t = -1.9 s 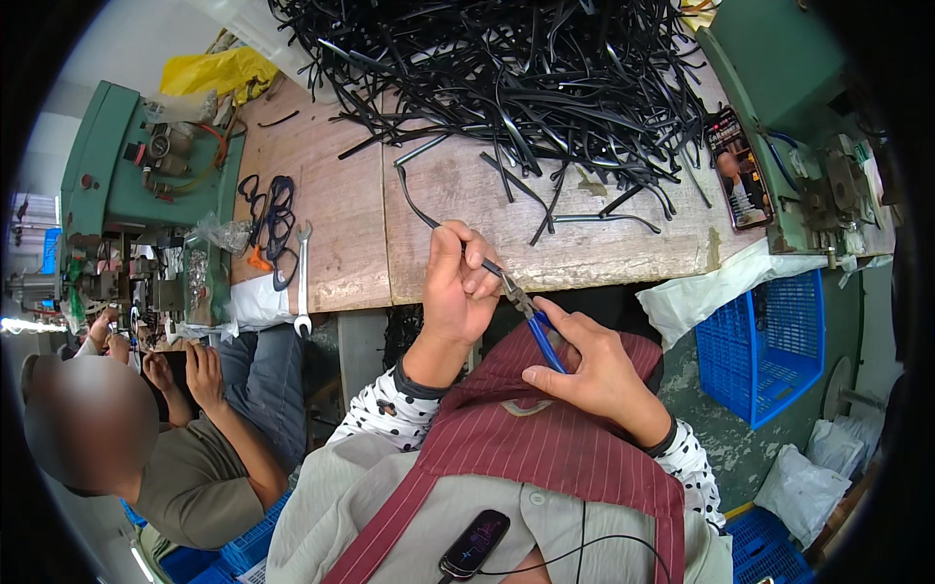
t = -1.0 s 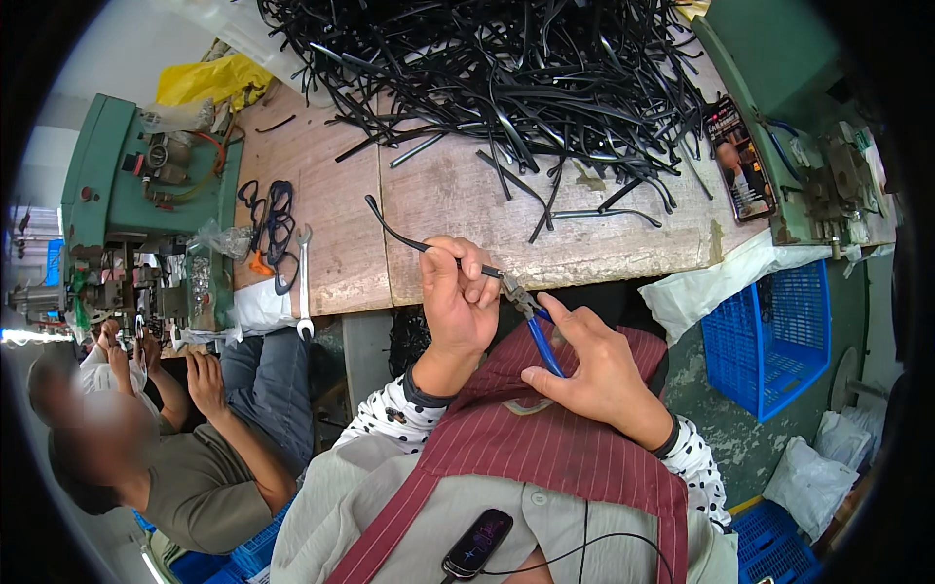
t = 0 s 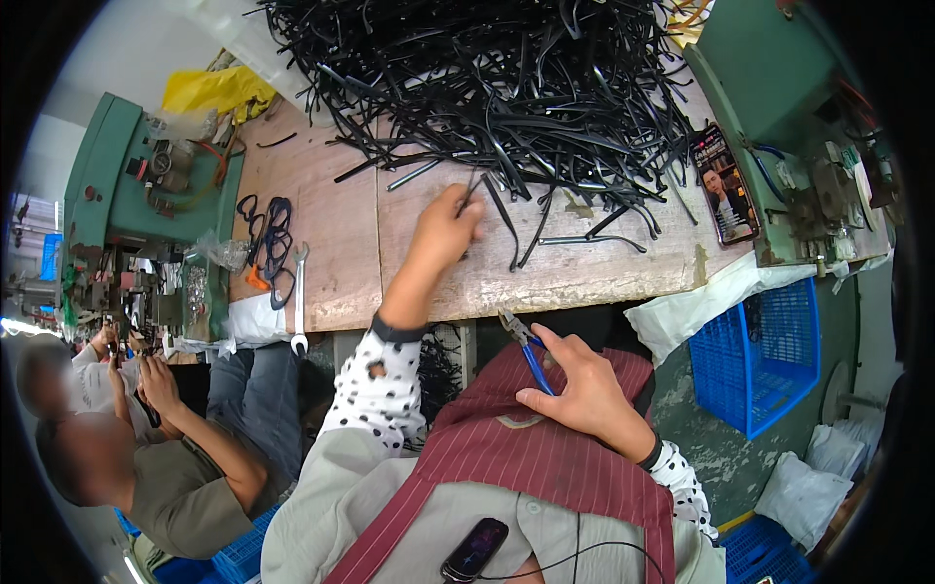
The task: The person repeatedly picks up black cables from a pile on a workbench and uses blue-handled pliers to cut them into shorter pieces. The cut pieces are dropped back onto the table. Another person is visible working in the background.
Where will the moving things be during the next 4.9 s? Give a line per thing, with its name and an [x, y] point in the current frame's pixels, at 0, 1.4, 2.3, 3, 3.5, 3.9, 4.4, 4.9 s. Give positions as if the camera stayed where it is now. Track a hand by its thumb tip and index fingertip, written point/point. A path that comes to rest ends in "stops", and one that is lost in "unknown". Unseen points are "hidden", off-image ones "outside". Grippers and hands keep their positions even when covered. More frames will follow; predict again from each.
blue-handled pliers: [526, 346] [507, 338] [529, 333] [531, 329] [514, 338] [506, 347] [504, 343] [510, 339]
bunch of black eyeglass arms: [465, 209] [399, 298] [488, 211] [460, 224] [423, 248] [432, 249] [397, 301] [406, 282]
left hand: [478, 200]/[478, 211] [416, 300]/[440, 290] [480, 211]/[501, 194] [448, 241]/[456, 220] [418, 237]/[451, 239] [432, 247]/[463, 263] [406, 291]/[429, 288] [414, 268]/[435, 278]
right hand: [522, 395]/[538, 325] [507, 397]/[516, 311] [520, 394]/[535, 313] [518, 390]/[537, 309] [520, 382]/[524, 306] [524, 384]/[516, 313] [511, 391]/[513, 315] [508, 393]/[513, 322]

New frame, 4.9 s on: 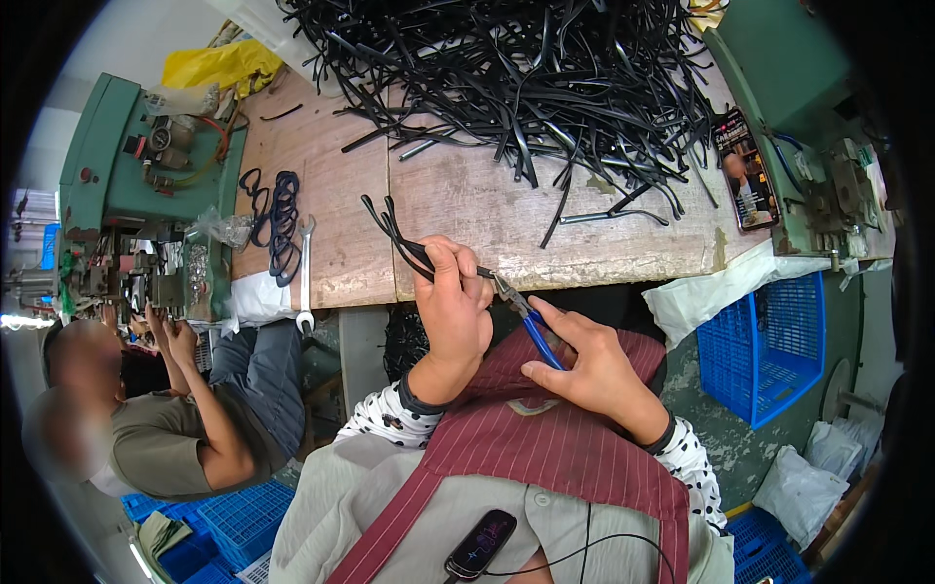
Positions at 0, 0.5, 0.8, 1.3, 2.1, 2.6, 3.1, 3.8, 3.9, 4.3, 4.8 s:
blue-handled pliers: [529, 317] [525, 316] [541, 304] [565, 296] [556, 300] [536, 312] [525, 326] [525, 317] [527, 317] [550, 310] [574, 304]
bunch of black eyeglass arms: [421, 255] [422, 267] [413, 251] [495, 129] [442, 200] [417, 230] [445, 237] [436, 283] [427, 266] [433, 211] [448, 195]
left hand: [429, 241]/[451, 251] [440, 256]/[459, 262] [429, 239]/[438, 233] [522, 133]/[501, 104] [445, 219]/[420, 170] [433, 208]/[449, 226] [467, 225]/[478, 258] [455, 258]/[468, 263] [444, 242]/[463, 254] [452, 192]/[465, 195] [473, 190]/[472, 195]
right hand: [526, 374]/[531, 299] [520, 371]/[534, 298] [524, 353]/[544, 289] [548, 327]/[555, 297] [535, 339]/[552, 294] [532, 362]/[547, 286] [545, 365]/[539, 290] [523, 371]/[536, 294] [524, 368]/[536, 296] [535, 362]/[553, 294] [548, 342]/[568, 262]

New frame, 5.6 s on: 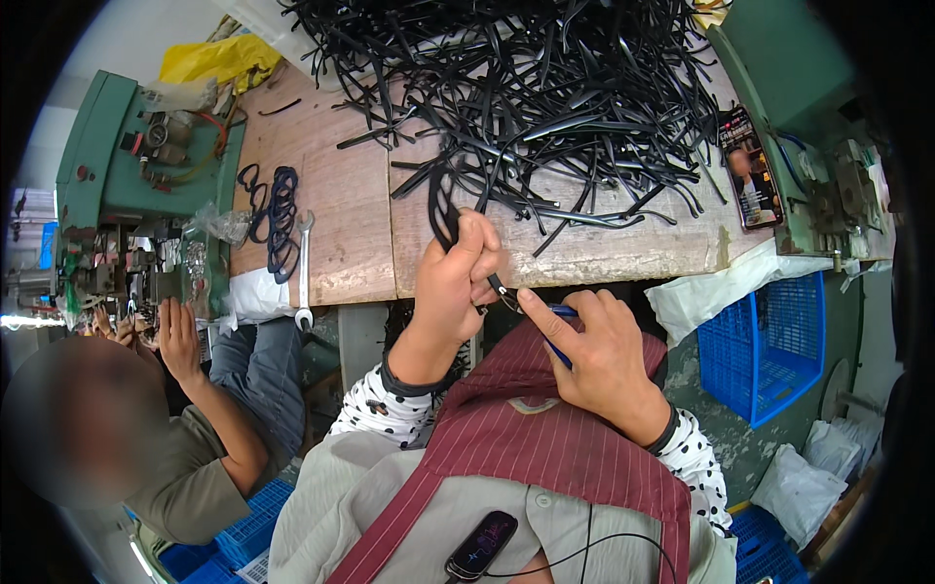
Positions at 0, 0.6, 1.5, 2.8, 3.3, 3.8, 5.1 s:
bunch of black eyeglass arms: [450, 234] [435, 251] [451, 115] [464, 227] [463, 294] [438, 208] [450, 232]
left hand: [461, 210]/[487, 242] [454, 236]/[474, 255] [467, 120]/[454, 132] [462, 204]/[494, 243] [486, 280]/[499, 281] [456, 185]/[467, 181] [454, 209]/[483, 248]
right hand: [558, 342]/[520, 295] [536, 357]/[522, 287] [541, 365]/[539, 291] [559, 341]/[520, 300] [544, 359]/[529, 288] [550, 353]/[543, 281] [554, 341]/[520, 297]

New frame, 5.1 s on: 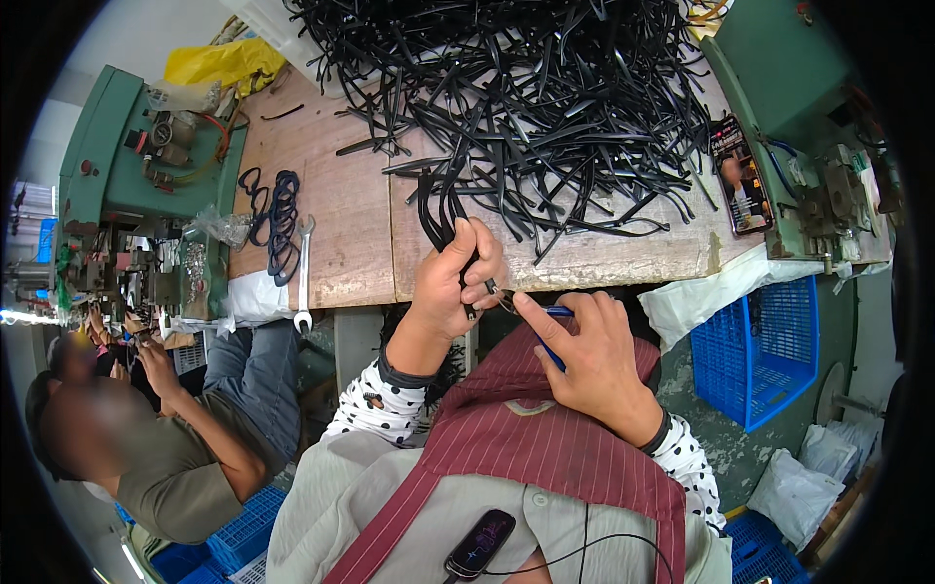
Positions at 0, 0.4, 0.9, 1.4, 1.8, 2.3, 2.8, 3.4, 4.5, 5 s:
bunch of black eyeglass arms: [450, 237] [460, 242] [432, 292] [436, 257] [503, 196] [522, 214] [445, 235] [449, 246] [458, 201] [443, 201]
left hand: [453, 214]/[482, 252] [462, 222]/[482, 267] [458, 289]/[485, 291] [444, 241]/[475, 261] [479, 184]/[502, 175] [495, 194]/[527, 187] [471, 229]/[474, 238] [445, 228]/[471, 266] [475, 206]/[477, 205] [460, 207]/[450, 196]
right hand: [549, 343]/[516, 299] [552, 343]/[511, 305] [538, 366]/[515, 299] [538, 364]/[519, 295] [545, 363]/[535, 290] [539, 366]/[531, 292] [547, 351]/[539, 285] [548, 351]/[505, 309] [538, 366]/[527, 295] [537, 362]/[531, 292]

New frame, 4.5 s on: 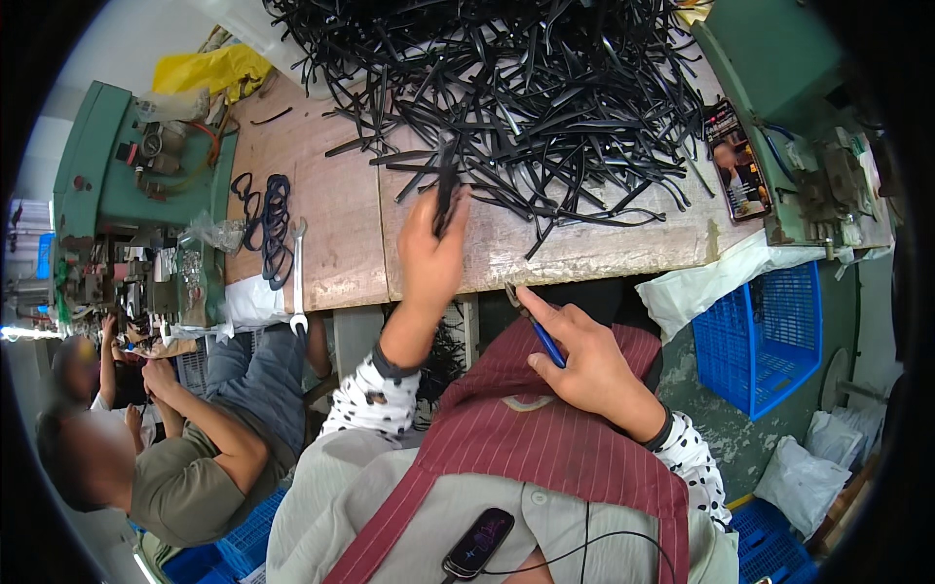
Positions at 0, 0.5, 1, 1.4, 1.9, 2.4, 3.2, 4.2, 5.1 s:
bunch of black eyeglass arms: [446, 197] [431, 198] [437, 243] [440, 246] [429, 301] [441, 241] [403, 195] [435, 236] [424, 325]
left hand: [463, 202]/[465, 200] [449, 203]/[438, 193] [430, 223]/[459, 254] [433, 228]/[460, 260] [459, 306]/[468, 293] [462, 225]/[481, 234] [439, 182]/[439, 176] [446, 232]/[465, 256] [471, 310]/[463, 294]
right hand: [534, 362]/[520, 290] [533, 358]/[523, 287] [537, 346]/[498, 303] [546, 344]/[499, 305] [528, 365]/[506, 295] [539, 359]/[520, 293] [536, 364]/[525, 294] [543, 343]/[497, 311] [528, 364]/[506, 293]

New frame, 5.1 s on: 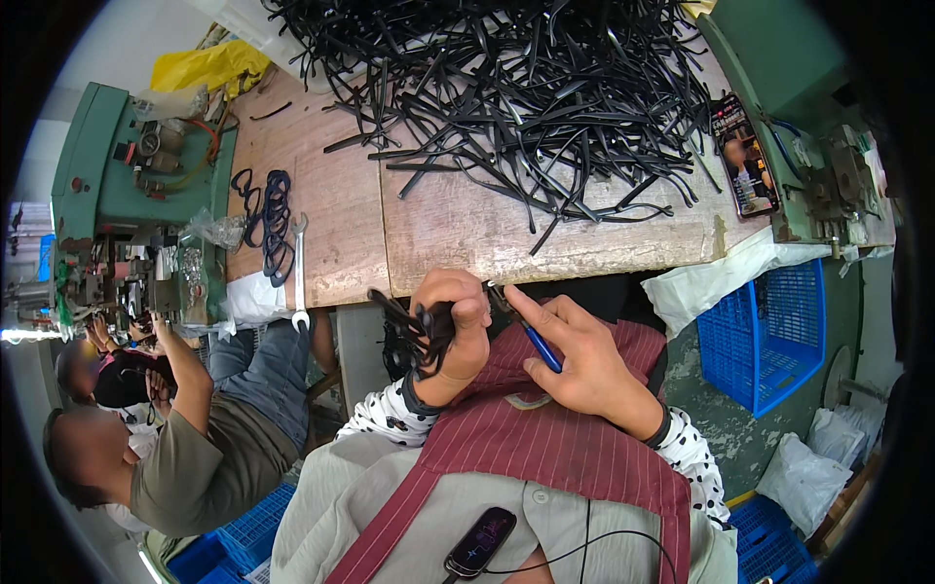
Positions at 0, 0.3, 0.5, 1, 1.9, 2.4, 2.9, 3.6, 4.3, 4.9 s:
blue-handled pliers: [529, 327] [532, 327] [532, 326] [540, 323] [566, 268] [529, 311] [534, 318] [536, 312] [542, 315] [531, 318]
bunch of black eyeglass arms: [427, 324] [417, 275] [421, 258] [433, 273] [479, 237] [434, 230] [404, 266] [421, 237] [476, 177] [489, 179]
left hand: [474, 309]/[467, 292] [450, 265]/[464, 267] [434, 239]/[455, 252] [473, 266]/[485, 275] [484, 220]/[510, 241] [431, 211]/[459, 241] [428, 259]/[457, 264] [441, 212]/[465, 227] [457, 184]/[479, 162] [461, 171]/[485, 163]
right hand: [532, 362]/[510, 290] [538, 361]/[514, 287] [535, 363]/[514, 286] [542, 358]/[521, 283] [547, 297]/[556, 224] [551, 327]/[506, 287] [547, 341]/[511, 281] [542, 345]/[520, 271] [542, 350]/[532, 274] [533, 354]/[521, 280]

